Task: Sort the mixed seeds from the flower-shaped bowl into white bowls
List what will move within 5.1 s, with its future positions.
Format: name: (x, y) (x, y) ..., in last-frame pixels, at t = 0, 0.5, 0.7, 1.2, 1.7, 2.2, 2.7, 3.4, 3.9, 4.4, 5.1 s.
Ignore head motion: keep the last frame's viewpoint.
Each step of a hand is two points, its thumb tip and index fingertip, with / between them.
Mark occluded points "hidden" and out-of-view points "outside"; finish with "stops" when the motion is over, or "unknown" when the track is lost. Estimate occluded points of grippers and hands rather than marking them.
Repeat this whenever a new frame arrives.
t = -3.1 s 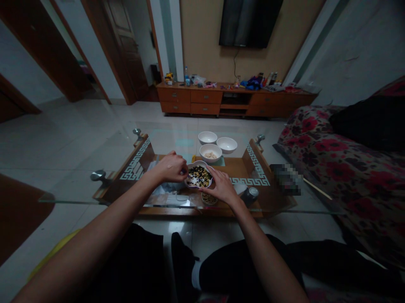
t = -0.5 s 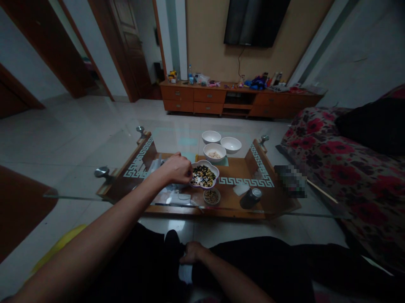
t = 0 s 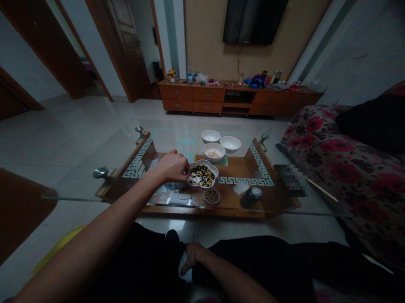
small purple tweezers: (192, 177) (191, 178) (191, 178) (191, 178) (193, 162) (204, 153) (196, 156) (181, 160) (186, 160) (194, 162) (192, 163)
left hand: (185, 174)/(183, 176) (184, 175)/(183, 177) (184, 175)/(183, 177) (186, 174)/(183, 175) (192, 162)/(193, 164) (202, 154)/(203, 154) (194, 156)/(194, 157) (179, 161)/(180, 162) (181, 160)/(182, 162) (191, 162)/(190, 165) (189, 163)/(188, 166)

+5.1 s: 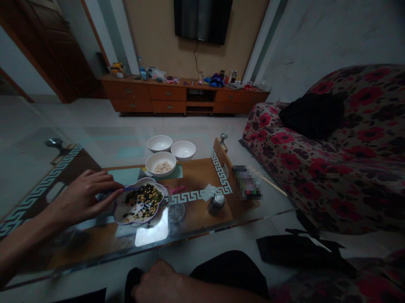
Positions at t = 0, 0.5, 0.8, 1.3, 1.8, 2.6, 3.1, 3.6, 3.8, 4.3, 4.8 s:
small purple tweezers: (127, 189) (127, 189) (126, 188) (128, 190) (124, 192) (112, 196) (110, 195) (125, 196) (121, 199) (119, 207) (125, 212)
left hand: (118, 192)/(121, 194) (119, 191)/(121, 194) (119, 190)/(119, 194) (122, 196)/(120, 200) (119, 196)/(117, 199) (101, 199)/(106, 201) (105, 197)/(108, 199) (118, 201)/(122, 201) (115, 205)/(117, 206) (111, 209)/(116, 210) (119, 214)/(115, 219)
right hand: outside outside outside (218, 217)/(195, 218) (255, 191)/(258, 173) (238, 182)/(250, 177) (238, 183)/(250, 178) (123, 230)/(120, 219) (109, 255)/(109, 250) (159, 199)/(160, 180) (161, 198)/(161, 177)

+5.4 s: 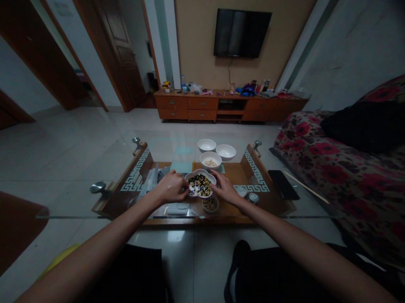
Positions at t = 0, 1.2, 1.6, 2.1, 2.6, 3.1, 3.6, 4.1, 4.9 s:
small purple tweezers: (191, 189) (190, 187) (191, 189) (190, 187) (192, 188) (192, 188) (196, 161) (195, 166) (186, 191)
left hand: (188, 189)/(183, 193) (188, 188)/(184, 191) (189, 188)/(185, 191) (188, 187)/(184, 190) (189, 188)/(185, 191) (190, 187)/(187, 191) (192, 161)/(193, 163) (193, 166)/(193, 166) (183, 190)/(180, 194)

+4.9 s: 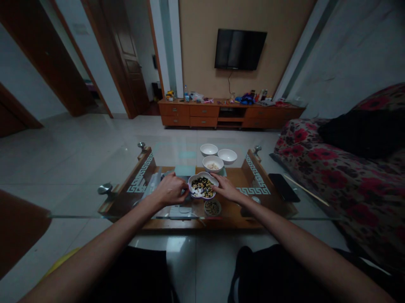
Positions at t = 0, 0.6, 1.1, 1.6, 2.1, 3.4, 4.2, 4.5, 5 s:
small purple tweezers: (190, 191) (193, 190) (192, 188) (193, 183) (193, 183) (203, 166) (193, 181) (193, 182) (190, 191)
left hand: (187, 190)/(184, 194) (190, 191)/(185, 196) (188, 189)/(186, 192) (189, 189)/(186, 191) (189, 189)/(188, 190) (201, 165)/(200, 169) (189, 182)/(188, 184) (188, 184)/(188, 187) (188, 185)/(183, 191)
right hand: (212, 186)/(209, 172) (212, 186)/(208, 172) (211, 185)/(208, 173) (211, 185)/(208, 173) (211, 186)/(208, 173) (212, 186)/(210, 174) (207, 199)/(207, 174) stops

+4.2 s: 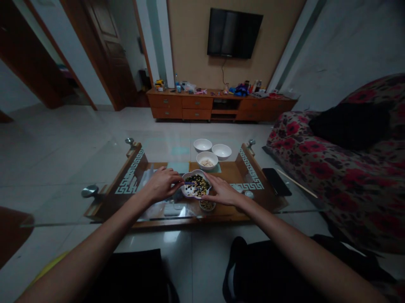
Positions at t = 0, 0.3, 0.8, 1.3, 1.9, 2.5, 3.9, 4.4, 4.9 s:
small purple tweezers: (186, 182) (186, 183) (183, 191) (184, 195) (184, 187) (197, 156) (190, 183) (191, 182) (196, 163)
left hand: (181, 183)/(181, 185) (181, 185)/(181, 188) (180, 186)/(176, 192) (182, 189)/(177, 196) (180, 181)/(179, 187) (193, 153)/(192, 154) (184, 188)/(188, 191) (187, 186)/(188, 189) (194, 163)/(195, 163)

